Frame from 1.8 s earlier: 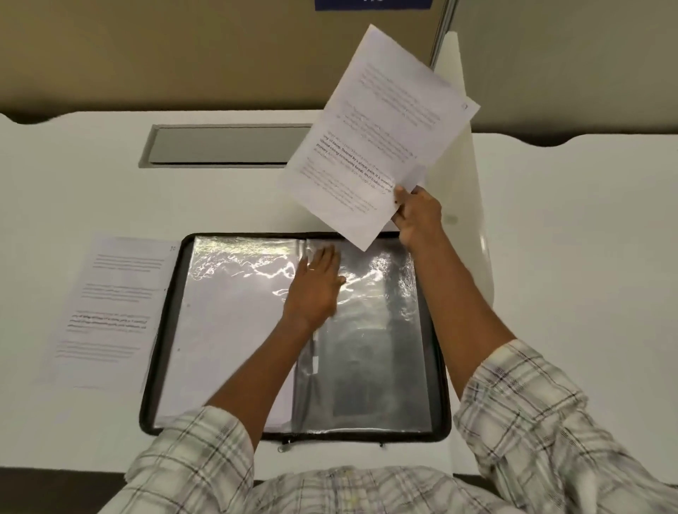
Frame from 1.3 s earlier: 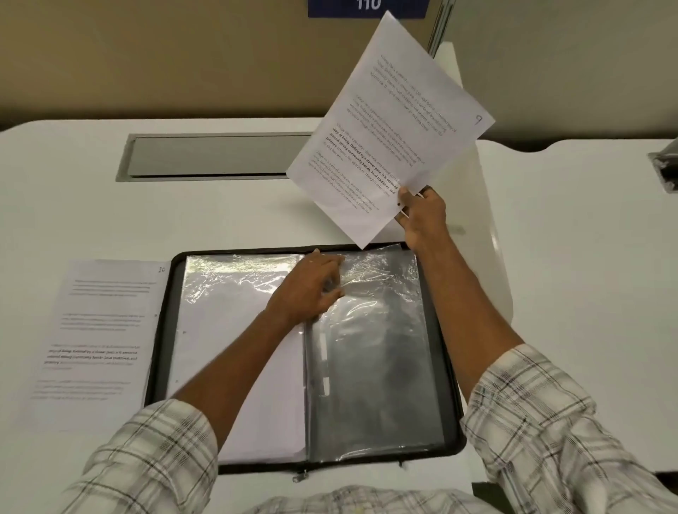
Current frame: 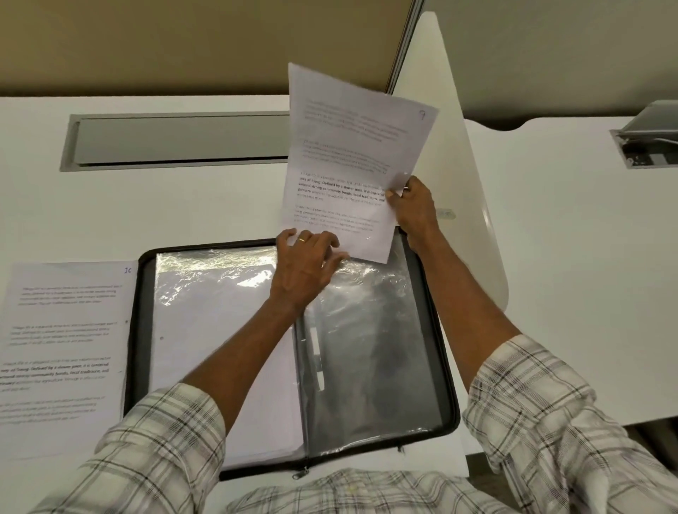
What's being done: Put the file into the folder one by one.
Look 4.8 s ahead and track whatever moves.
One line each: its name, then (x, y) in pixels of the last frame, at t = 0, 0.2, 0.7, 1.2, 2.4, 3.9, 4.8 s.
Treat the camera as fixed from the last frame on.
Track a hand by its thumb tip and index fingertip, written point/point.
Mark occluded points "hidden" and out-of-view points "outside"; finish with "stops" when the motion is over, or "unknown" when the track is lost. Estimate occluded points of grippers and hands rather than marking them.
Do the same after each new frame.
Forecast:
printed paper sheet numbered 9: (352, 167) (348, 182) (354, 176) (351, 184) (346, 212) (358, 266) (363, 318)
left hand: (347, 254)/(332, 245) (352, 260)/(325, 240) (329, 255)/(307, 246) (320, 251)/(308, 245) (295, 206)/(272, 190) (303, 236)/(302, 217) (360, 357)/(351, 321)
right hand: (387, 194)/(390, 184) (389, 197)/(391, 188) (393, 194)/(397, 182) (396, 193)/(397, 179) (384, 220)/(387, 217) (342, 195)/(331, 184) (341, 245)/(333, 241)

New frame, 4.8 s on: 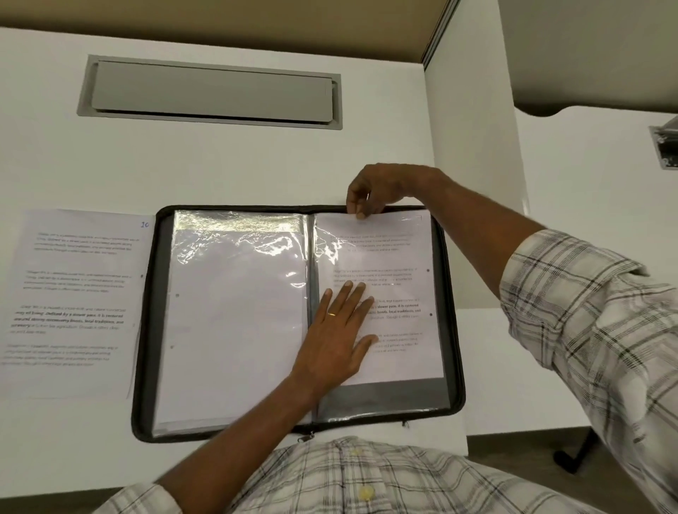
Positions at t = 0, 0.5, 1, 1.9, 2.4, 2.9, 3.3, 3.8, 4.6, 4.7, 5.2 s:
printed paper sheet numbered 9: (377, 295) (379, 322) (378, 316) (275, 311) (238, 327) stops
printed paper sheet numbered 10: (74, 301) (74, 301) (74, 301) (74, 301) (74, 301) (74, 301) (101, 296) (68, 316) (165, 318) (223, 314) (362, 266)
left hand: (373, 332)/(366, 296) (367, 340)/(357, 304) (367, 342)/(360, 304) (197, 305)/(225, 279) (174, 367)/(166, 331) (147, 366)/(150, 350) (44, 339)/outside (0, 318)/(6, 311) (65, 340)/(76, 317) (127, 335)/(136, 312) (307, 272)/(304, 259)
right hand: (363, 219)/(355, 214) (366, 244)/(359, 236) (398, 242)/(398, 218) (305, 342)/(302, 306) (268, 401)/(270, 355) (268, 403)/(270, 357) (139, 387)/(139, 351) (114, 394)/(111, 364) (220, 333)/(231, 315) (273, 330)/(281, 310) (410, 275)/(413, 264)

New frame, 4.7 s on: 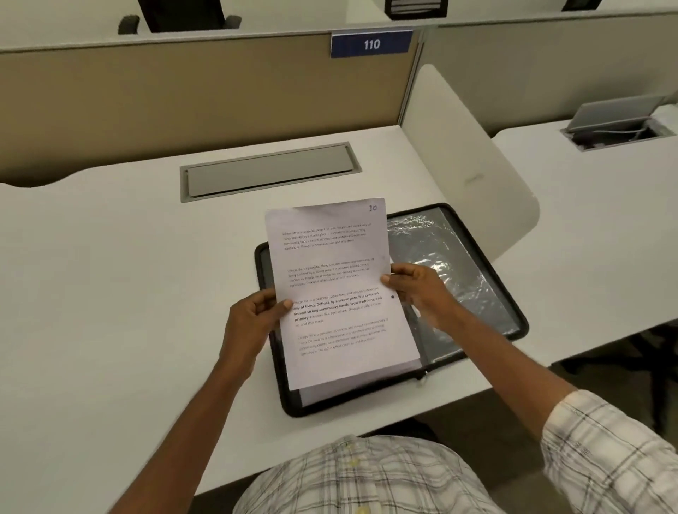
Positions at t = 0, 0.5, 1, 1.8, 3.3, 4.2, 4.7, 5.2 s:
printed paper sheet numbered 10: (337, 291) (418, 246) (401, 179) (398, 138) (405, 154) (407, 166) (407, 164) (408, 172)
left hand: (290, 304)/(287, 292) (383, 252)/(377, 246) (368, 248)/(366, 245) (405, 240)/(394, 235) (407, 221)/(393, 190) (391, 228)/(390, 214) (396, 230)/(384, 223) (392, 217)/(379, 208)
right hand: (383, 281)/(380, 273) (452, 238)/(450, 234) (439, 183)/(438, 180) (422, 167)/(423, 163) (434, 167)/(434, 164) (433, 172)/(430, 163) (434, 163)/(431, 163) (436, 171)/(432, 170)

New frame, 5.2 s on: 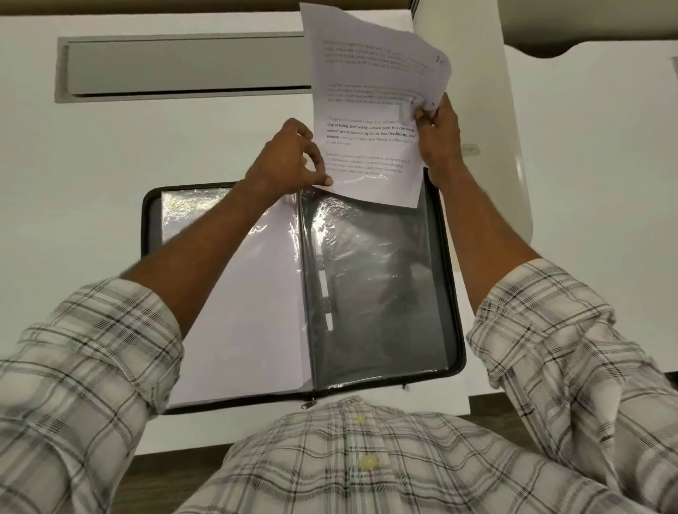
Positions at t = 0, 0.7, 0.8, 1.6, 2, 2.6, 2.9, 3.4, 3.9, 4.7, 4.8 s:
printed paper sheet numbered 10: (373, 114) (373, 113) (370, 115) (357, 178) (366, 197) (364, 214) (366, 242) (374, 277) (376, 285) stops
left hand: (331, 185)/(317, 167) (314, 175)/(312, 159) (311, 181)/(312, 172) (312, 159)/(306, 146) (314, 170)/(314, 151) (314, 192)/(307, 167) (342, 296)/(347, 269) (347, 303)/(341, 270) (355, 311)/(347, 276) (209, 319)/(166, 309) (207, 320)/(168, 310)
right hand: (422, 120)/(419, 114) (421, 120)/(418, 115) (418, 120)/(415, 118) (405, 142)/(407, 135) (406, 125)/(408, 99) (352, 141)/(346, 138) (352, 170)/(344, 169) (345, 208)/(341, 203) (352, 168)/(346, 170) (338, 295)/(346, 254) (337, 297)/(343, 256)

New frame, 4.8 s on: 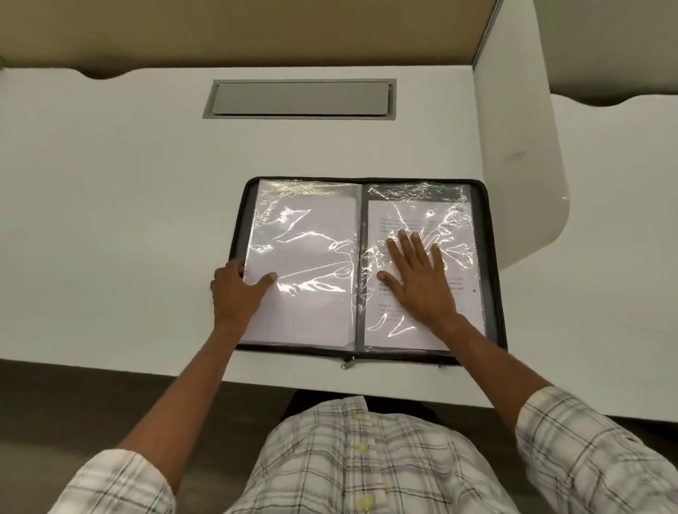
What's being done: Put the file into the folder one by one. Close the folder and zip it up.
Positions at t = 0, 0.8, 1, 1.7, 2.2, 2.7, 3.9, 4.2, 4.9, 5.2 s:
blue zip folder with clear sleeves: (361, 267) (338, 270) (352, 268) (344, 269) (318, 257) (340, 262) (341, 259) stops
left hand: (274, 275)/(246, 265) (387, 244)/(395, 234) (337, 283)/(344, 271) (217, 265)/(206, 252) (268, 252)/(270, 222) (316, 320)/(323, 282) (252, 347)/(256, 345) (250, 348)/(253, 345) (361, 319)/(367, 272) (365, 319)/(368, 267)
right hand: (384, 274)/(394, 242) (420, 309)/(414, 282) (466, 324)/(472, 305) (422, 332)/(450, 314) (351, 336)/(379, 309) (393, 369)/(404, 333) (291, 361)/(293, 352) (382, 365)/(380, 364) (407, 356)/(420, 341) (422, 333)/(422, 327)

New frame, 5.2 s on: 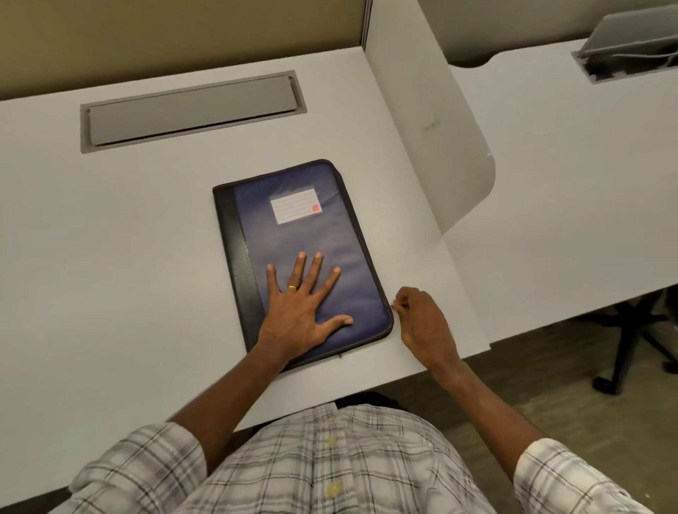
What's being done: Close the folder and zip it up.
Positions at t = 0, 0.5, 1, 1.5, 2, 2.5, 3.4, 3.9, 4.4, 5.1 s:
left hand: (347, 316)/(333, 265) (347, 312)/(331, 262) (349, 308)/(330, 251) (348, 312)/(333, 252) (349, 313)/(333, 253) (349, 315)/(333, 254) (353, 299)/(328, 242) (354, 294)/(328, 229) (351, 300)/(332, 237) (316, 166)/(308, 163)
right hand: (401, 310)/(399, 304) (400, 306)/(392, 299) (403, 308)/(395, 304) (400, 302)/(393, 297) (391, 285)/(385, 279) (390, 282)/(385, 278) (386, 279)/(385, 255) (398, 307)/(398, 295) (394, 282)/(386, 278) (381, 278)/(372, 266)

